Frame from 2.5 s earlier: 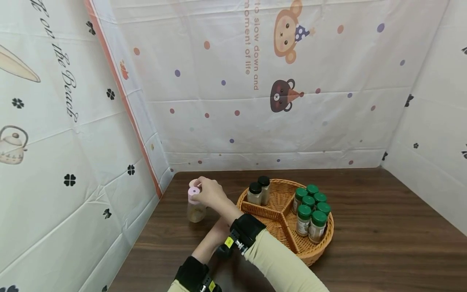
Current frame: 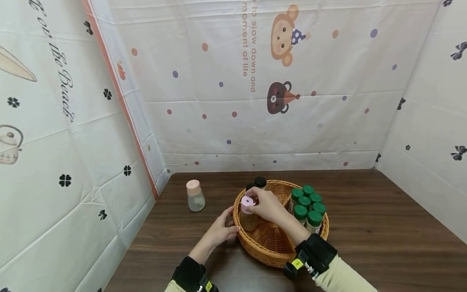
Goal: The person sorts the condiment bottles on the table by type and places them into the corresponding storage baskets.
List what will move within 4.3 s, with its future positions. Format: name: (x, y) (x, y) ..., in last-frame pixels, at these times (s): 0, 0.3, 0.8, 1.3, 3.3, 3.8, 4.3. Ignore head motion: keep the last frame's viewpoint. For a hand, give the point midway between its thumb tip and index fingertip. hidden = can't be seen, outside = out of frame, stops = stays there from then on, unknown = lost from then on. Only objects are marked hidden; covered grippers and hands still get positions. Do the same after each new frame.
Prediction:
left hand: (239, 219) (239, 219) (238, 219) (238, 220) (238, 229) (240, 229) unknown
right hand: (247, 204) (246, 200) (236, 187) (221, 181) (192, 187) (191, 186) (192, 179)

